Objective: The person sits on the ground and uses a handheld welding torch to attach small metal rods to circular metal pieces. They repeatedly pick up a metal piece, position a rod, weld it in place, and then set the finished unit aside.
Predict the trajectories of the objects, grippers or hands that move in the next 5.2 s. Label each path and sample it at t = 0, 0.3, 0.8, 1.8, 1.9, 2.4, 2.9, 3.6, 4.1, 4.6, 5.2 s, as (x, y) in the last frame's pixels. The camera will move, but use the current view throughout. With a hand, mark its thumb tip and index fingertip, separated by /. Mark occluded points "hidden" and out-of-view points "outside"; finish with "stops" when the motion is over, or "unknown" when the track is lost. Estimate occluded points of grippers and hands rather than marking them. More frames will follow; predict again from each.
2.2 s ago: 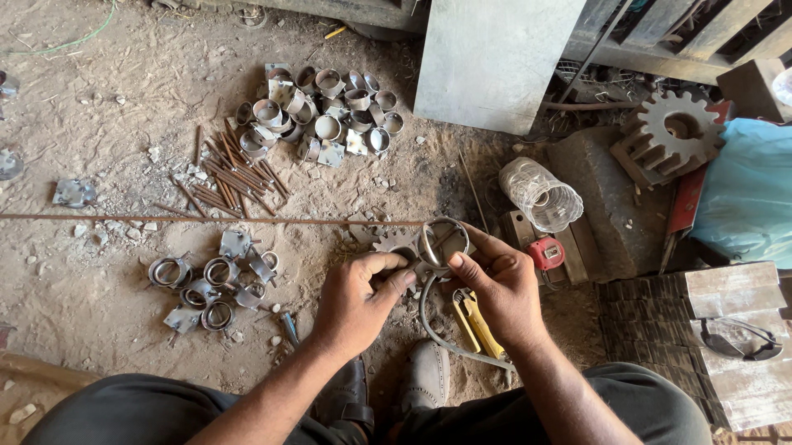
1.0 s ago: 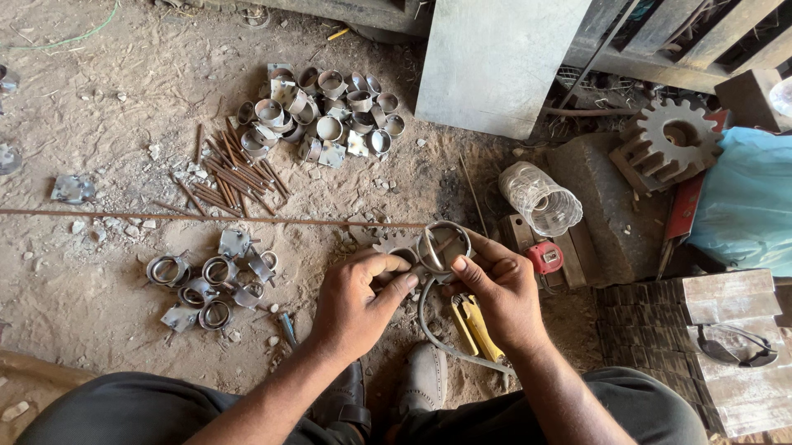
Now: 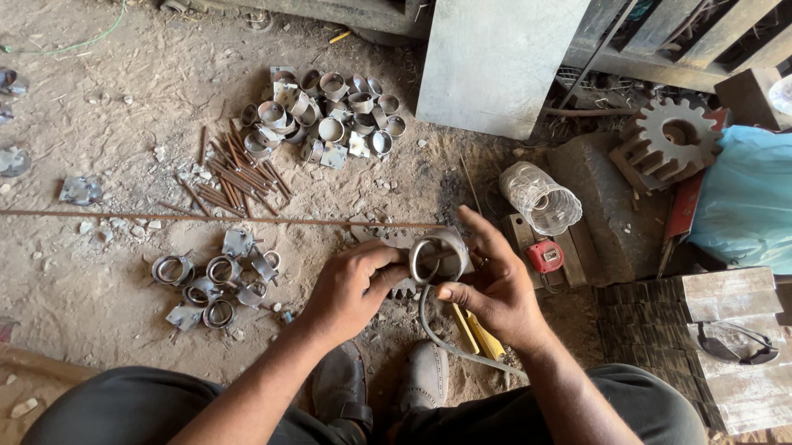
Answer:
metal sleeve with a cross rod: (438, 257) (430, 264) (430, 230) (384, 260) (388, 242) (380, 234) (427, 235) (424, 233) (423, 230) (409, 237) (373, 229)
small steel ring: hidden hidden hidden hidden (363, 216) (362, 222) (423, 239) (422, 235) (421, 231) (408, 238) (373, 230)
left hand: (403, 275)/(402, 266) (402, 278)/(405, 272) (400, 253)/(393, 250) (359, 231)/(354, 217) (359, 230)/(356, 215) (355, 222)/(355, 205) (407, 253)/(396, 249) (358, 213)/(378, 231) (393, 253)/(389, 226) (394, 247)/(387, 226) (359, 234)/(355, 223)
right hand: (444, 292)/(458, 219) (430, 304)/(437, 230) (415, 258)/(431, 206) (371, 271)/(384, 231) (375, 268)/(389, 229) (370, 257)/(380, 209) (425, 265)/(428, 208) (416, 265)/(433, 199) (424, 256)/(428, 200) (399, 269)/(413, 211) (494, 212)/(485, 214)

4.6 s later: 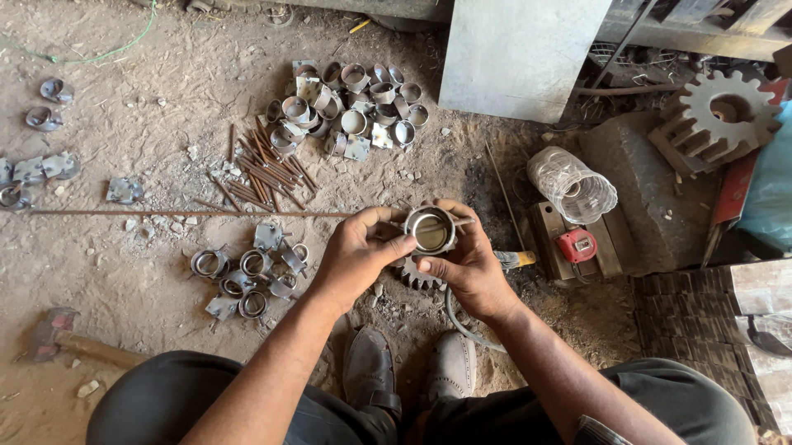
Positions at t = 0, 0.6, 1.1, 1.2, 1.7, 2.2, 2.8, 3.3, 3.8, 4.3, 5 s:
metal sleeve with a cross rod: (431, 231) (397, 222) (396, 250) (399, 249) (400, 247) (401, 252) (398, 249) stops
small steel ring: (429, 232) (397, 223) (396, 252) (399, 250) (400, 249) (401, 252) (398, 249) (400, 247) (400, 247) hidden hidden
yellow and black welding electrode holder: (510, 260) (510, 260) (495, 253) (493, 253) (511, 244) (645, 356) (582, 399) (577, 397) (570, 393) stops
left hand: (415, 242)/(409, 221) (383, 228)/(379, 217) (387, 254)/(381, 244) (389, 256)/(381, 243) (393, 251)/(370, 239) (407, 270)/(393, 232) (398, 267)/(395, 233) (398, 265)/(397, 244) (398, 266)/(396, 246) (404, 256)/(398, 239) (404, 252)/(406, 226)
right hand: (422, 264)/(434, 205) (523, 200)/(513, 201) (501, 245)/(492, 259) (497, 243)/(490, 258) (503, 232)/(501, 238) (600, 311)/(613, 297) (536, 375)/(550, 368) (531, 377)/(544, 363) (524, 376)/(539, 364) stops

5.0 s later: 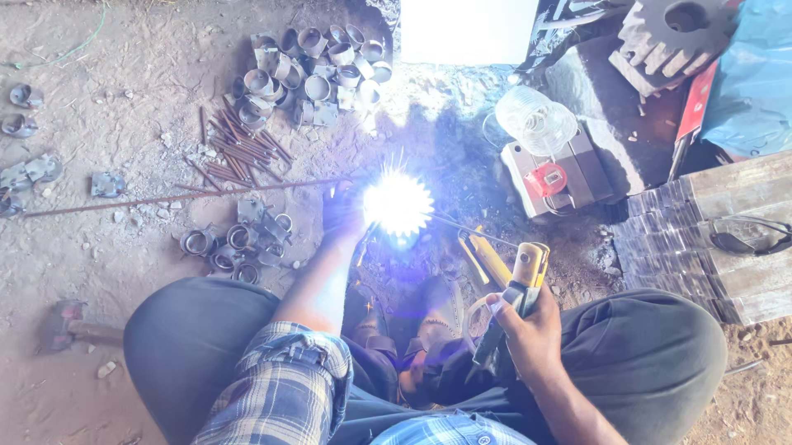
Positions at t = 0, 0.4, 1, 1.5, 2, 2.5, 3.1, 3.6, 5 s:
yellow and black welding electrode holder: (516, 292) (520, 290) (522, 289) (516, 291) (516, 292) (519, 290) (520, 289) (524, 288) (534, 288)
left hand: (381, 207)/(379, 182) (377, 218)/(369, 180) (379, 217)/(370, 177) (378, 219)/(369, 179) (372, 207)/(373, 182) (378, 219)/(371, 179) (380, 219)/(371, 179) (379, 218)/(372, 179) (362, 207)/(362, 207)

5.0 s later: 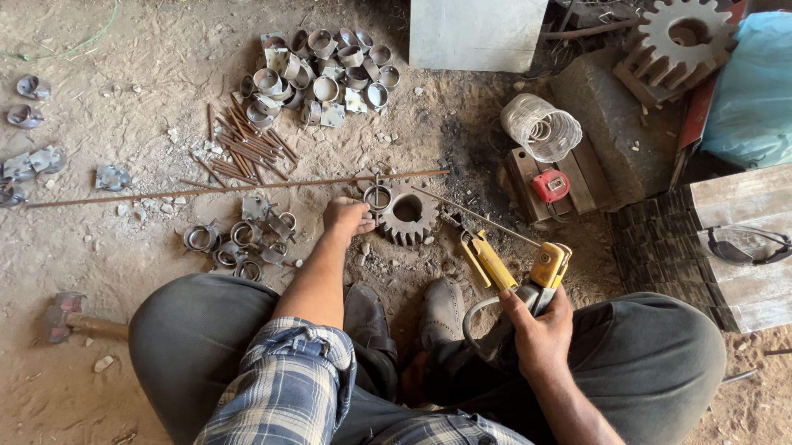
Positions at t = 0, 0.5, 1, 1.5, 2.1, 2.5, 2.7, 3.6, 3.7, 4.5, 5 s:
left hand: (365, 207)/(364, 207) (378, 219)/(370, 181) (383, 215)/(368, 185) (372, 206)/(381, 174) (301, 152)/(313, 158) (310, 153)/(316, 156) (321, 155)/(323, 163) (368, 215)/(395, 168) (378, 221)/(389, 166) (380, 215)/(393, 162) (381, 215)/(392, 157)

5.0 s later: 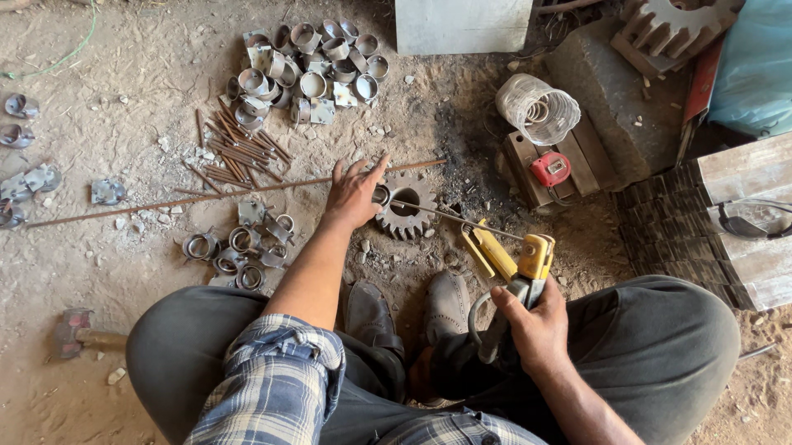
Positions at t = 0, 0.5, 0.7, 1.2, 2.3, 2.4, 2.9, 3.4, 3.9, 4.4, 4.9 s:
yellow and black welding electrode holder: (522, 282) (522, 283) (532, 281) (525, 279) (543, 270) (538, 272) (540, 268) (534, 267) (555, 261) (560, 260) (505, 217)
left hand: (379, 210)/(386, 151) (377, 210)/(382, 149) (377, 209)/(384, 150) (377, 205)/(383, 148) (376, 205)/(381, 148) (378, 207)/(381, 149) (373, 193)/(373, 143) (378, 184)/(373, 144) (369, 187)/(373, 143) (369, 189)/(372, 143) (361, 92)/(349, 93)
right hand: (498, 291)/(514, 278) (497, 292)/(516, 283) (505, 287)/(522, 276) (500, 289)/(519, 280) (511, 282)/(529, 272) (508, 285)/(525, 274) (508, 284)/(520, 269) (507, 286)/(517, 273) (521, 279)/(535, 271) (523, 278)/(536, 274) (512, 208)/(512, 210)

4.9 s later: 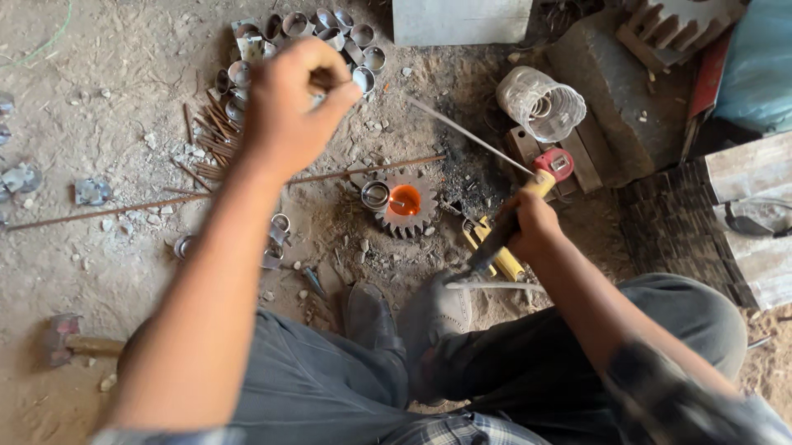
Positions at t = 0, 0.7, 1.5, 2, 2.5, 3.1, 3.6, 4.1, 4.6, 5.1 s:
metal sleeve with a cross rod: (375, 194) (375, 194) (375, 196) (360, 201) (334, 236) stops
yellow and black welding electrode holder: (510, 220) (485, 206) (403, 204) stops
left hand: (350, 86)/(337, 88) (249, 130)/(232, 130) (236, 131)/(230, 131) (220, 112)/(224, 103) (241, 137)/(222, 140) (242, 149)/(251, 137) (153, 73)/(165, 84) (217, 144)/(203, 147) (207, 137)/(203, 151) (232, 68)/(226, 69)
right hand: (511, 198)/(512, 199) (517, 187)/(526, 197) (409, 211)/(410, 201) (400, 209)/(398, 201) (437, 191)/(427, 178) (435, 193)/(429, 183) (438, 185)/(431, 174) (453, 185)/(453, 180) (455, 189)/(457, 186) (448, 179)/(451, 177)

